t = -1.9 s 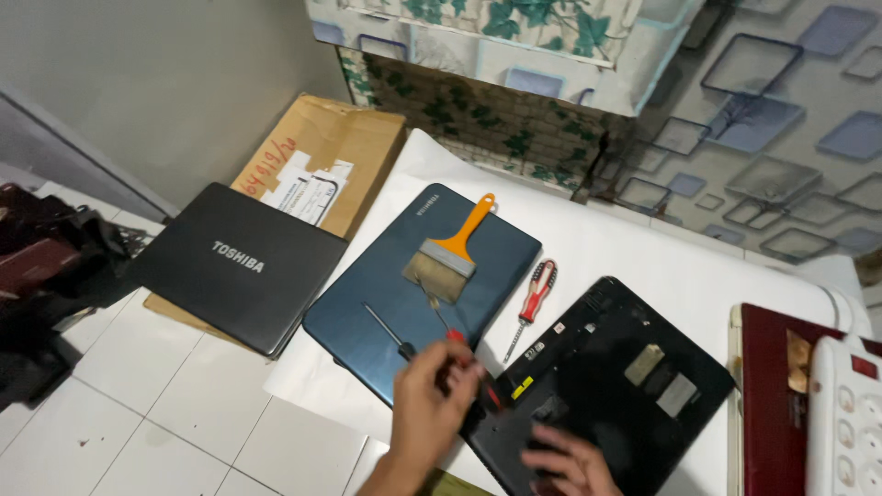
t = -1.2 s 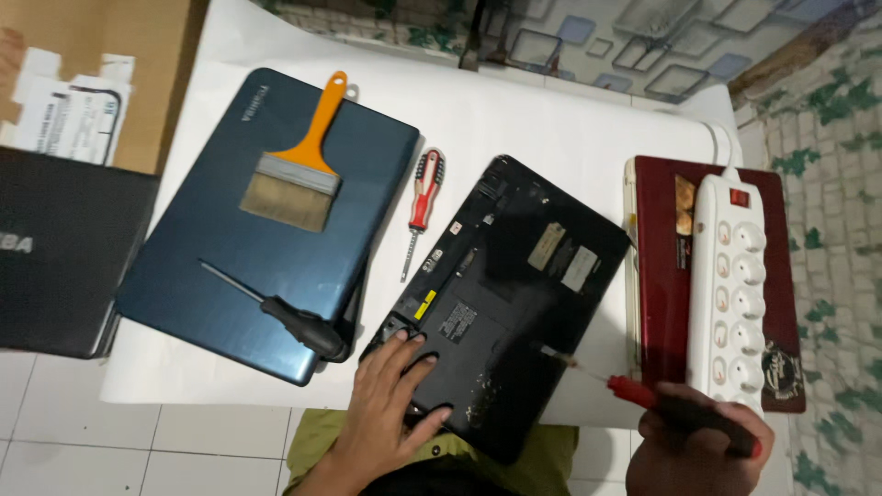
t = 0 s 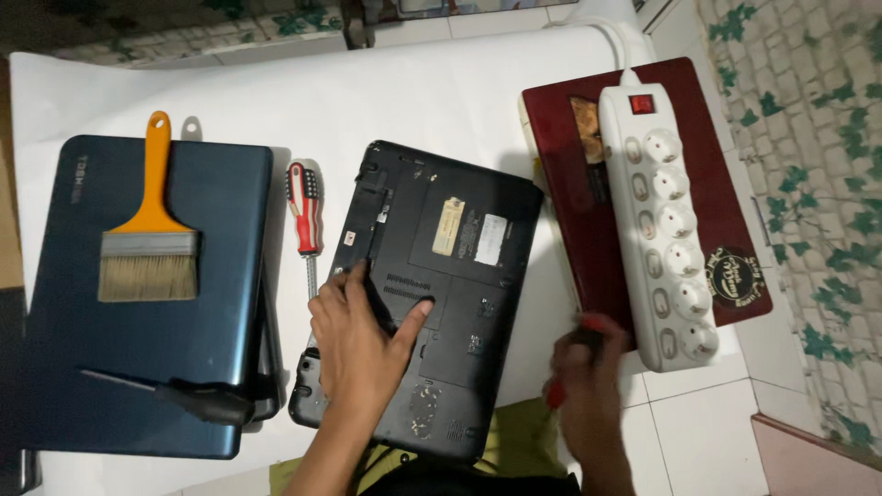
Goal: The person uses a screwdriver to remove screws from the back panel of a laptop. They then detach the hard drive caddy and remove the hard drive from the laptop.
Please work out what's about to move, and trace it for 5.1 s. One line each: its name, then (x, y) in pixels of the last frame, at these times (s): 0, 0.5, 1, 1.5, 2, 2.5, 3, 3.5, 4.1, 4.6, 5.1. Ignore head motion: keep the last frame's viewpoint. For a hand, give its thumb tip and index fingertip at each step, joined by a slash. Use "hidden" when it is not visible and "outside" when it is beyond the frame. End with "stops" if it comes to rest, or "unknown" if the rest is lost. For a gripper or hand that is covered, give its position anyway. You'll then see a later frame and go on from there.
red and black screwdriver: (568, 372) (553, 363) (522, 355) (499, 344) (496, 341) (513, 335) (488, 343) (453, 352) (430, 352) (428, 364) (440, 350)
left hand: (426, 304)/(356, 264) (418, 303)/(366, 264) (414, 358)/(389, 310) (413, 360)/(389, 309) (411, 359)/(388, 311) (406, 356)/(391, 309) (408, 357)/(390, 309) (408, 357)/(390, 311) (408, 358)/(392, 311) (408, 363)/(398, 320) (445, 351)/(453, 354)
right hand: (580, 342)/(581, 325) (528, 367)/(529, 360) (522, 359)/(570, 329) (494, 351)/(535, 320) (491, 342)/(534, 313) (503, 327)/(554, 312) (470, 353)/(517, 305) (422, 364)/(452, 332) (442, 361)/(432, 348) (426, 377)/(435, 378) (427, 330)/(477, 343)

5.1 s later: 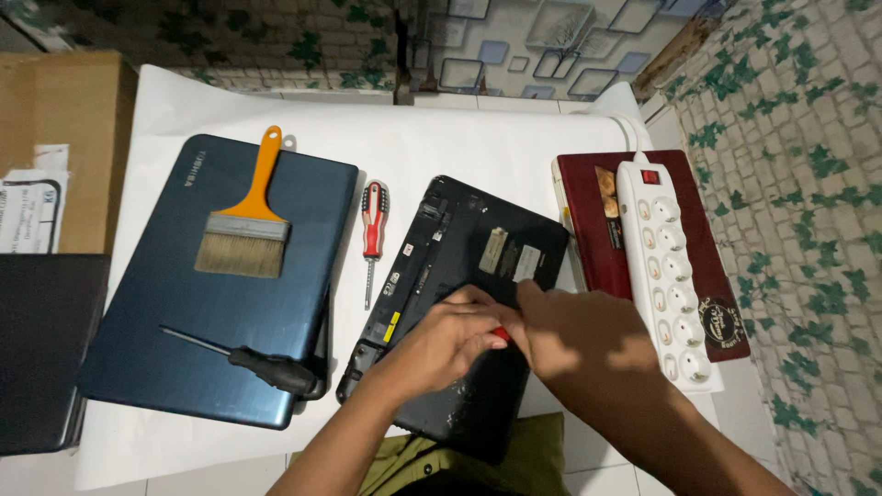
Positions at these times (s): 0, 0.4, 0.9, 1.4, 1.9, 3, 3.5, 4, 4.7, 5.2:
red and black screwdriver: (502, 335) (500, 339) (502, 338) (506, 337) (509, 336) (569, 374) (532, 404) (549, 406) (562, 402) (540, 405)
left hand: (504, 338)/(507, 343) (497, 347)/(507, 352) (515, 342)/(492, 342) (511, 358)/(525, 316) (423, 321)/(451, 306) (397, 382)/(377, 350) (413, 376)/(415, 353) (452, 382)/(456, 347) (450, 382)/(461, 345) (459, 389)/(457, 377)
right hand: (498, 313)/(536, 329) (494, 353)/(478, 333) (515, 357)/(504, 331) (539, 346)/(540, 354) (547, 337)/(522, 341) (561, 378)/(548, 392) (544, 422)/(531, 407) (560, 427)/(550, 404) (574, 420)/(565, 396) (549, 470)/(539, 425)

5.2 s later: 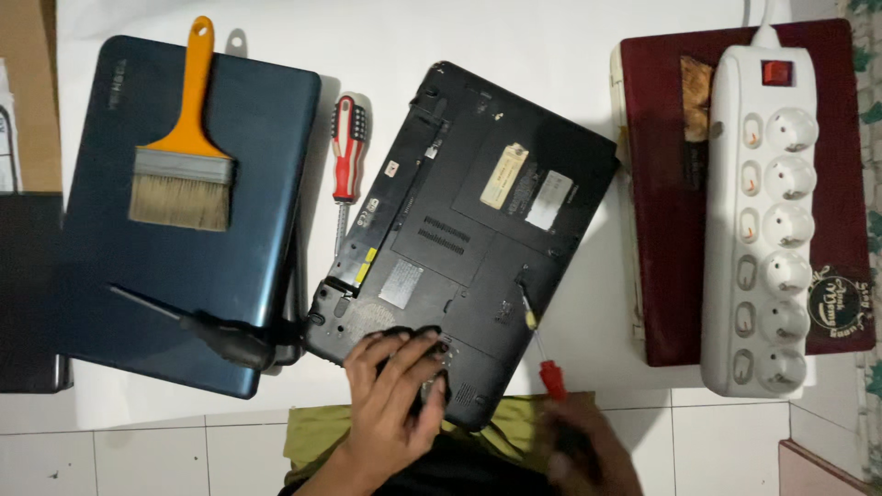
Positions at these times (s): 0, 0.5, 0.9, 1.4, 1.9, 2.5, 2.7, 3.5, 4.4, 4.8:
red and black screwdriver: (554, 386) (424, 383) (344, 318) (381, 285) (355, 300) (351, 278) (372, 293) (560, 319) (538, 303) (523, 302)
left hand: (441, 380)/(441, 364) (417, 387)/(434, 364) (384, 319)/(379, 305) (405, 294)/(401, 305) (398, 303)/(395, 299) (380, 282)/(381, 287) (404, 299)/(403, 308) (453, 380)/(453, 320) (462, 372)/(460, 326) (439, 337)/(446, 287)
right hand: (553, 465)/(551, 407) (469, 408)/(453, 450) (478, 448)/(505, 385) (474, 402)/(485, 358) (477, 413)/(486, 364) (463, 413)/(474, 364) (471, 408)/(483, 365) (549, 301)/(623, 302) (506, 298)/(584, 272) (491, 300)/(555, 277)

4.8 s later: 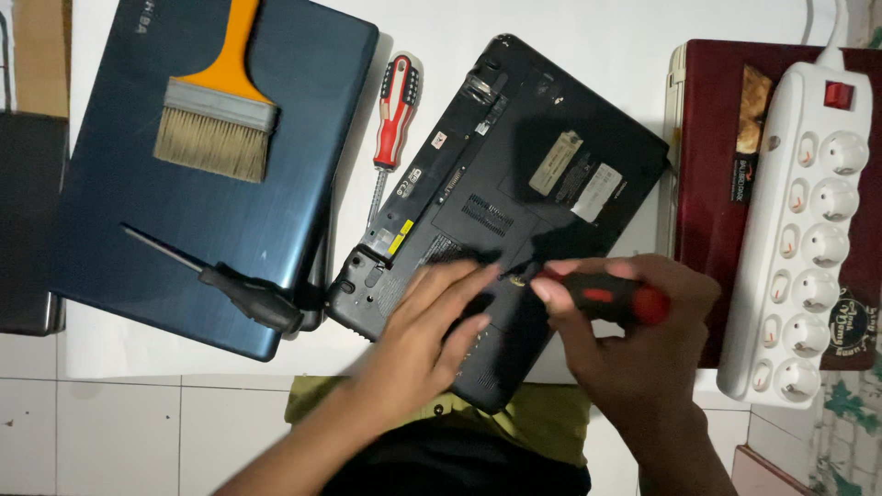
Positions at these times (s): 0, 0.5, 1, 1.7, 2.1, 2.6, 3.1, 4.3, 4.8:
red and black screwdriver: (586, 292) (564, 287) (522, 283) (532, 290) (545, 296) (527, 285) (535, 292) (569, 292) (555, 307)
left hand: (481, 320)/(495, 269) (519, 280)/(517, 284) (510, 271)/(517, 284) (491, 265)/(514, 227) (437, 282)/(463, 265) (460, 292)/(484, 258) (466, 302)/(492, 263) (479, 304)/(502, 275) (482, 305)/(500, 279)
right hand: (546, 286)/(629, 270) (616, 331)/(571, 248) (575, 293)/(551, 328) (531, 312)/(569, 311) (521, 352)/(586, 293) (538, 270)/(576, 266) (510, 319)/(528, 212) (564, 290)/(584, 216) (563, 345)/(534, 264)

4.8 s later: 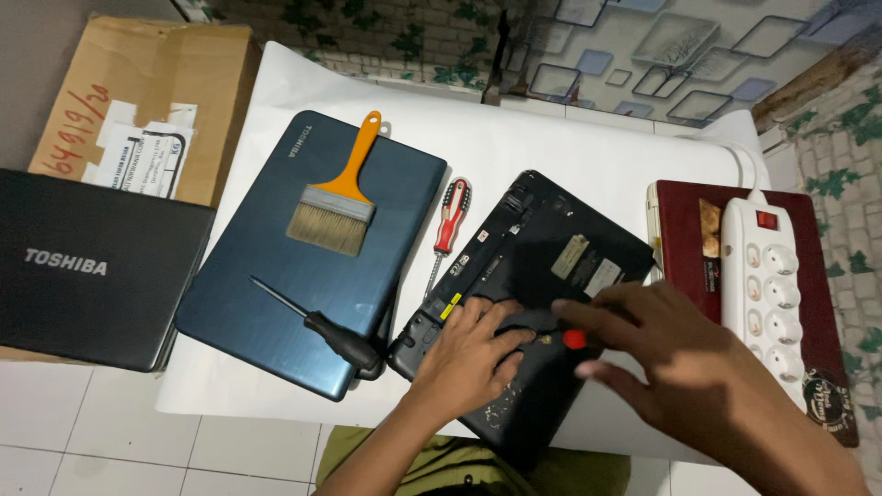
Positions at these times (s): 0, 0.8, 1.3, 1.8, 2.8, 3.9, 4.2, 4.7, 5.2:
red and black screwdriver: (579, 339) (583, 347) (632, 359) (653, 426) (611, 413) (612, 430) (635, 430) (623, 403) (611, 392)
left hand: (517, 354)/(531, 333) (520, 354)/(532, 335) (510, 347)/(536, 340) (503, 340)/(530, 337) (501, 341)/(511, 331) (500, 337)/(521, 336) (522, 344)/(519, 337) stops
right hand: (586, 368)/(562, 307) (598, 366)/(587, 346) (660, 379)/(653, 350) (700, 453)/(695, 426) (646, 436)/(638, 427) (649, 456)/(654, 449) (680, 462)/(687, 446) (644, 426)/(674, 413) (634, 415)/(661, 407)

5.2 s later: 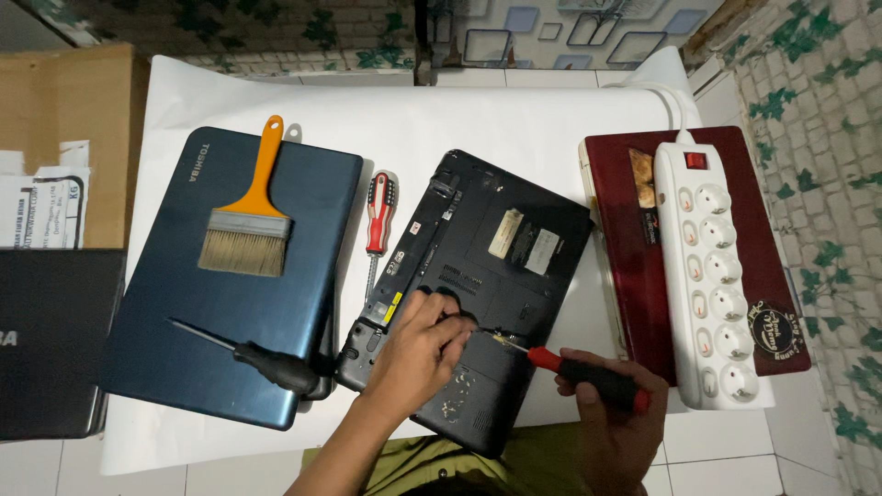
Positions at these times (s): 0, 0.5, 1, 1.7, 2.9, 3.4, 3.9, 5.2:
red and black screwdriver: (565, 366) (557, 359) (507, 327) (509, 303) (512, 331) (511, 333) (572, 352) (605, 428)
left hand: (468, 335)/(476, 326) (467, 335)/(476, 325) (472, 334)/(482, 321) (480, 328)/(474, 330) (450, 335)/(473, 321) (482, 334)/(491, 320) (448, 335)/(478, 314) (459, 322)/(470, 313)
right hand: (589, 386)/(615, 373) (568, 377)/(602, 350) (489, 346)/(505, 306) (485, 323)/(520, 334) (491, 335)/(489, 327) (482, 338)/(474, 323) (514, 336)/(551, 317) (562, 407)/(577, 400)

